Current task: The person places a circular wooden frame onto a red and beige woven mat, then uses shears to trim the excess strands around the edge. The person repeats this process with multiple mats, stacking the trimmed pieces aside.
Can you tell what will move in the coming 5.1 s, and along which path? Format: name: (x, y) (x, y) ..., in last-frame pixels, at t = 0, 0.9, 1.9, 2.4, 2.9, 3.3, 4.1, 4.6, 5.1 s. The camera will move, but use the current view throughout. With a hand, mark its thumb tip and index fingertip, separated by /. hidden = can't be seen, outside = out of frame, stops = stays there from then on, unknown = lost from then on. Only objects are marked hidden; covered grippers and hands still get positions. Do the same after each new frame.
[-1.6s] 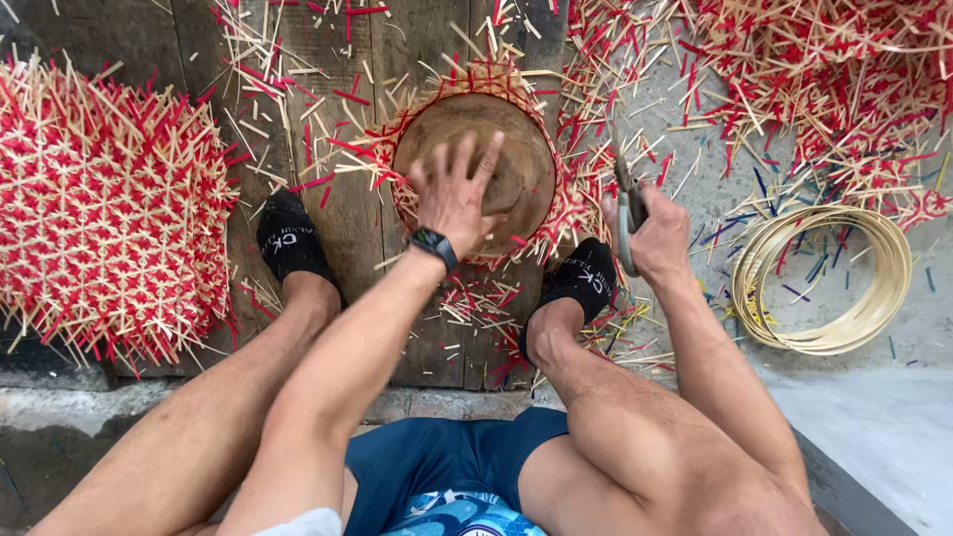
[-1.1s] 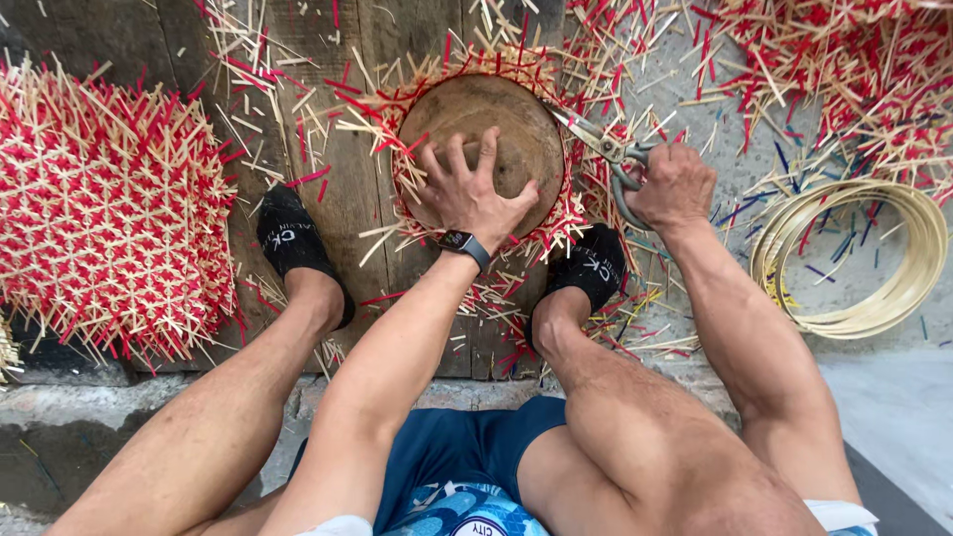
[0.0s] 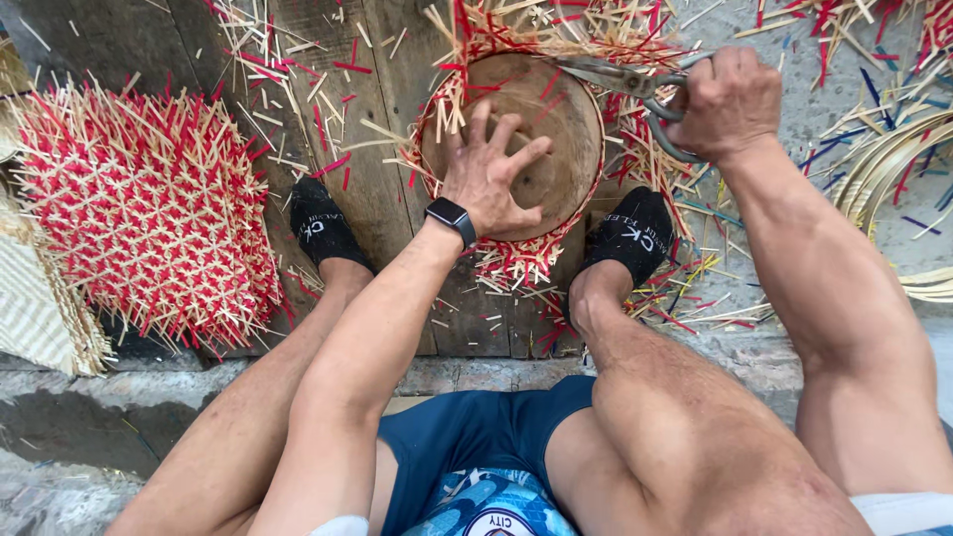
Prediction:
round wooden disc: (512, 146) (515, 158) (518, 169) (507, 157) (495, 160) (504, 161) (512, 173) (506, 179) (521, 186)
metal shears: (637, 83) (633, 94) (614, 99) (627, 95) (612, 93) (614, 93) (617, 97) (694, 92) (770, 42)
red and beige woven mat with bamboo rim: (512, 146) (515, 158) (516, 169) (507, 157) (495, 157) (504, 161) (512, 173) (506, 179) (522, 186)
left hand: (535, 213)/(545, 143) (551, 194)/(497, 111) (524, 219)/(528, 121) (532, 215)/(533, 124) (535, 214)/(529, 154) (522, 240)/(542, 184) (527, 225)/(541, 139) (519, 215)/(534, 141) (530, 98)/(518, 97)
right hand: (670, 103)/(690, 83) (668, 100)/(697, 85) (660, 96)/(674, 83) (666, 87)/(677, 82) (641, 99)/(662, 75) (644, 110)/(673, 79) (670, 96)/(686, 83) (702, 82)/(722, 56) (592, 174)/(602, 171)

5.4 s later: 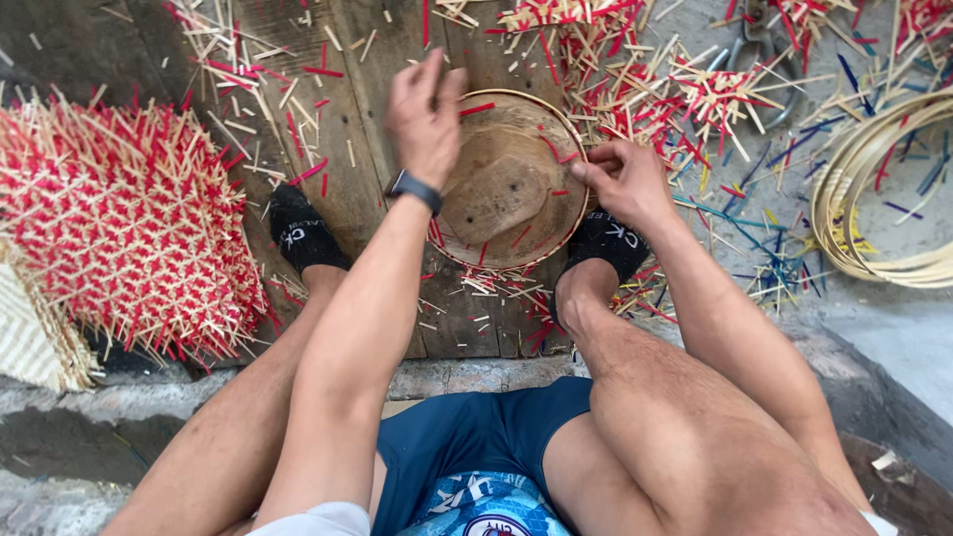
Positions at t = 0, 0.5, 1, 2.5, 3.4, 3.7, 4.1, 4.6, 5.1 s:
round wooden disc: (500, 180) (500, 171) (497, 129) (585, 134) (463, 91) (463, 91) hidden hidden hidden
red and beige woven mat with bamboo rim: (500, 180) (498, 172) (494, 131) hidden hidden hidden hidden hidden hidden
red and beige woven mat: (122, 226) (122, 226) (122, 226) (122, 226) (118, 209) (50, 227) (440, 103) (460, 108) (459, 125)
left hand: (450, 83)/(437, 69) (416, 158)/(410, 153) (464, 209)/(467, 203) (507, 54)/(530, 74) (201, 206)/(184, 203) (147, 147)/(146, 140) (490, 250)/(491, 207) (450, 217)/(486, 143) (520, 201)/(554, 162)
right hand: (576, 173)/(588, 166) (581, 171)/(584, 159) (565, 186)/(564, 182) (626, 134)/(623, 89) (590, 135)/(578, 130) (611, 101)/(580, 107) (573, 112)/(577, 92) (643, 121)/(657, 102) (847, 208)/(851, 209)

